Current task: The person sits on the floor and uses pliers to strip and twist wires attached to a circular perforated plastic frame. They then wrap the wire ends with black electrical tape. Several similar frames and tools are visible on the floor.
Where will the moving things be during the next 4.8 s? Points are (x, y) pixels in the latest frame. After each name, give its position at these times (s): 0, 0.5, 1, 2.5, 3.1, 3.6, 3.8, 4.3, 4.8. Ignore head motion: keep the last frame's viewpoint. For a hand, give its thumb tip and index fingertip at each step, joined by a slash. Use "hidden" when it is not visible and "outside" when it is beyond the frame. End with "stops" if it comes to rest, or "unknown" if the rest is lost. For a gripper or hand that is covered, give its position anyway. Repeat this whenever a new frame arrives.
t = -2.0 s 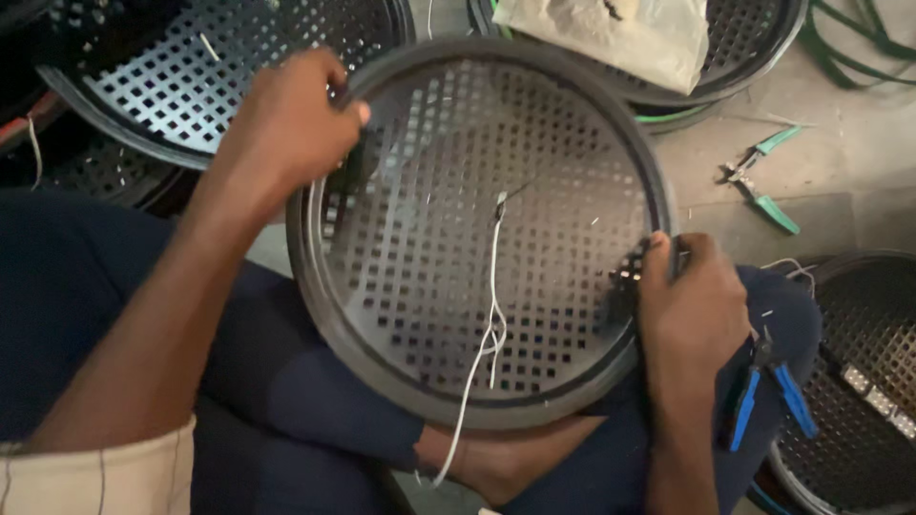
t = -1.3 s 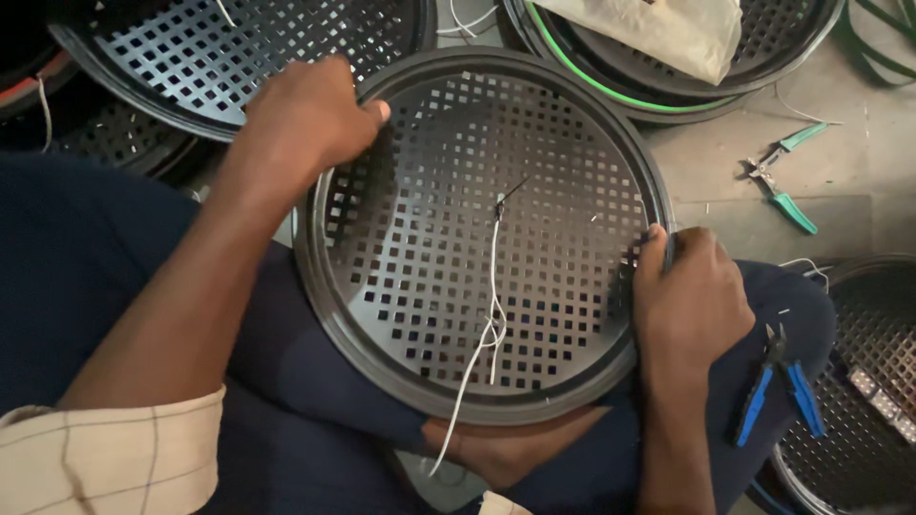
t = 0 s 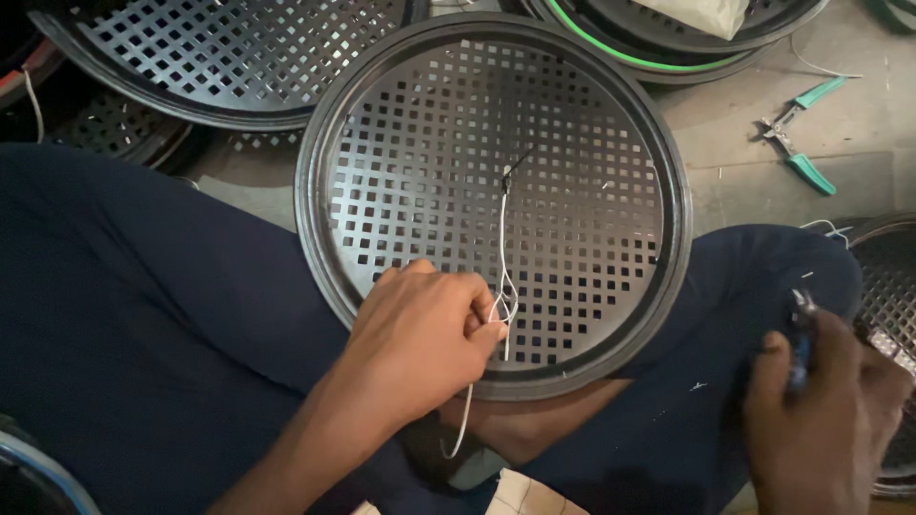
blue-handled cutting pliers: (801, 346) (682, 355) (556, 293) (568, 319) (548, 351) (521, 366) (520, 365) (563, 352) (569, 264)
white wire: (504, 306) (498, 301) (496, 301) stops
left hand: (503, 327)/(487, 326) (497, 322)/(479, 315) (481, 309)/(478, 304) (481, 320)/(470, 318) (478, 311)/(464, 313) (479, 312)/(466, 311) (480, 314)/(465, 315) (481, 323)/(469, 319) (480, 331)/(471, 332)
right hand: (768, 352)/(831, 324) (690, 340)/(653, 326) (529, 305)/(521, 271) (546, 321)/(518, 312) (528, 321)/(529, 365) (513, 335)/(502, 368) (514, 332)/(503, 365) (546, 325)/(529, 329) (550, 280)/(590, 225)

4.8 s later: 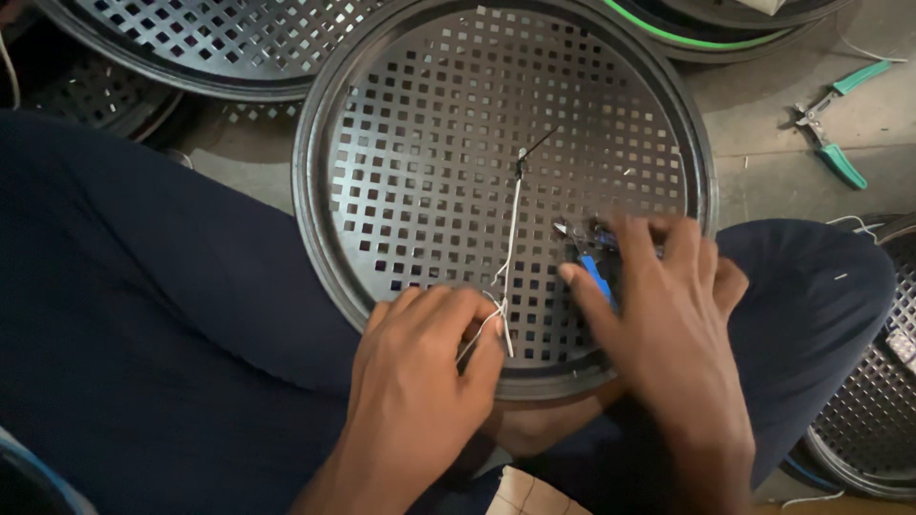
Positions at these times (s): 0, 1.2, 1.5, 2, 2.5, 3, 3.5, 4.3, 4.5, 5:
white wire: (502, 298) (492, 304) (487, 303) (501, 282) (520, 299) (527, 296) (524, 290) stops
left hand: (494, 330)/(484, 329) (483, 339)/(478, 327) (484, 338)/(476, 326) (493, 357)/(484, 338) (505, 323)/(504, 298) (524, 325)/(527, 302) (525, 320)/(528, 304) stops
right hand: (568, 275)/(613, 217) (502, 325)/(508, 316) (501, 310)/(491, 286) (490, 312)/(501, 297) (537, 326)/(542, 306) (549, 334)/(555, 309) (553, 317)/(557, 306) (562, 315)/(564, 300) (558, 343)/(556, 294) (554, 333)/(555, 310)

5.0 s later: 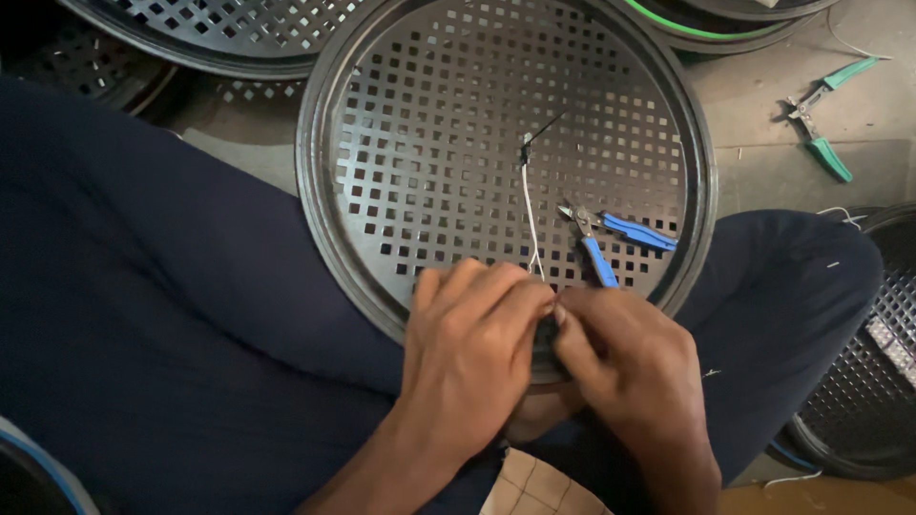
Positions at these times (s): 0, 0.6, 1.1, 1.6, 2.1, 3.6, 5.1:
left hand: (538, 314)/(548, 299) (537, 317)/(550, 301) (534, 320)/(551, 303) (542, 317)/(554, 300) (547, 319)/(557, 304) (535, 313)/(528, 311) (527, 290)/(519, 291)
right hand: (567, 323)/(568, 300) (569, 340)/(574, 302) (583, 323)/(589, 325) (588, 326)/(586, 340) (580, 324)/(587, 321) (551, 296)/(513, 250) (543, 286)/(544, 275)

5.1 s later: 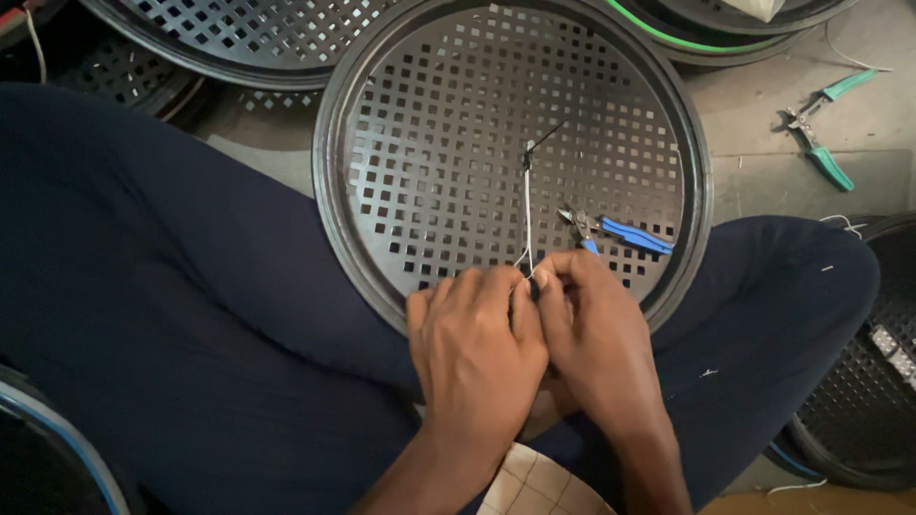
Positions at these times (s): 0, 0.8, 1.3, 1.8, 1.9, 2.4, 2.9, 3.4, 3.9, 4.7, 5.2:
left hand: (528, 285)/(520, 286) (530, 282)/(519, 282) (526, 282)/(517, 293) (528, 283)/(517, 290) (523, 282)/(516, 290) (520, 285)/(512, 287) (520, 282)/(511, 290) (519, 281)/(510, 289) (523, 289)/(515, 282) (520, 247)/(529, 247) (507, 247)/(525, 247)
right hand: (543, 283)/(544, 273) (543, 278)/(547, 273) (542, 279)/(548, 271) (540, 287)/(540, 273) (549, 295)/(548, 277) (538, 294)/(544, 263) (535, 297)/(539, 268) (538, 299)/(537, 273) (533, 300)/(534, 273) stops

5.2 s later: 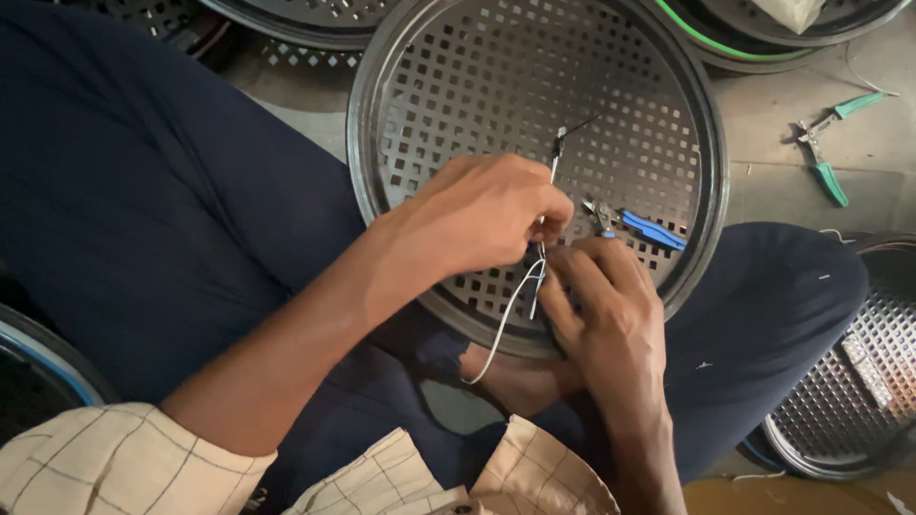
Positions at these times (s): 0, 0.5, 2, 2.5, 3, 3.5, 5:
left hand: (525, 229)/(542, 231) (534, 240)/(546, 228) (554, 239)/(556, 231) (542, 221)/(540, 215) (544, 278)/(530, 277) (546, 276)/(529, 275) (550, 270)/(537, 272)
right hand: (543, 281)/(549, 260) (542, 277)/(550, 261) (567, 251)/(571, 254) (594, 270)/(591, 272) (571, 273)/(567, 262) (564, 273)/(553, 277) (575, 260)/(570, 250)

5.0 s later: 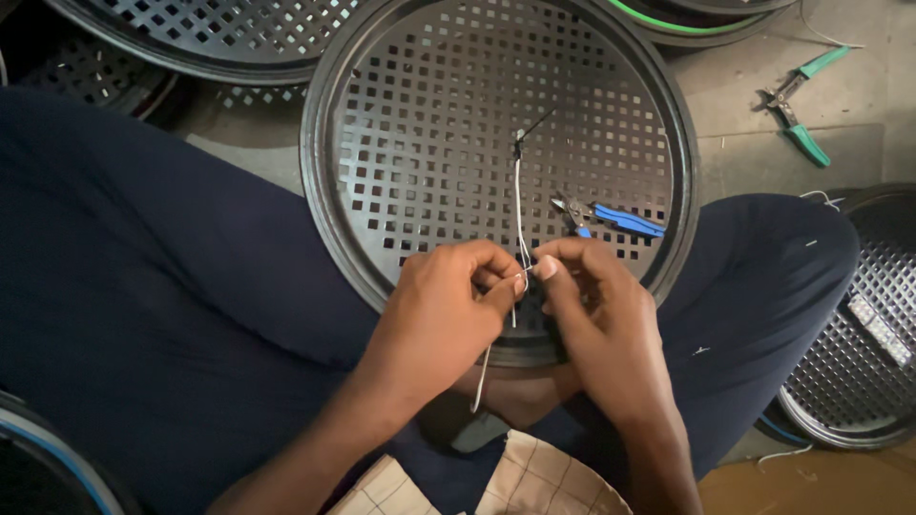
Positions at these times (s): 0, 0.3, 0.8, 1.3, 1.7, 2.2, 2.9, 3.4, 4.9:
left hand: (522, 282)/(511, 285) (524, 279)/(511, 278) (519, 279)/(513, 273) (493, 204)/(490, 197) (500, 117)/(507, 106) (505, 124)/(509, 118) (500, 141)/(507, 124) (501, 137)/(501, 128) (521, 299)/(504, 271)
right hand: (547, 267)/(542, 258) (544, 260)/(533, 254) (532, 246)/(533, 254) (580, 170)/(580, 157) (544, 126)/(530, 110) (543, 131)/(528, 115) (544, 132)/(526, 118) (542, 133)/(522, 115) (555, 240)/(561, 234)

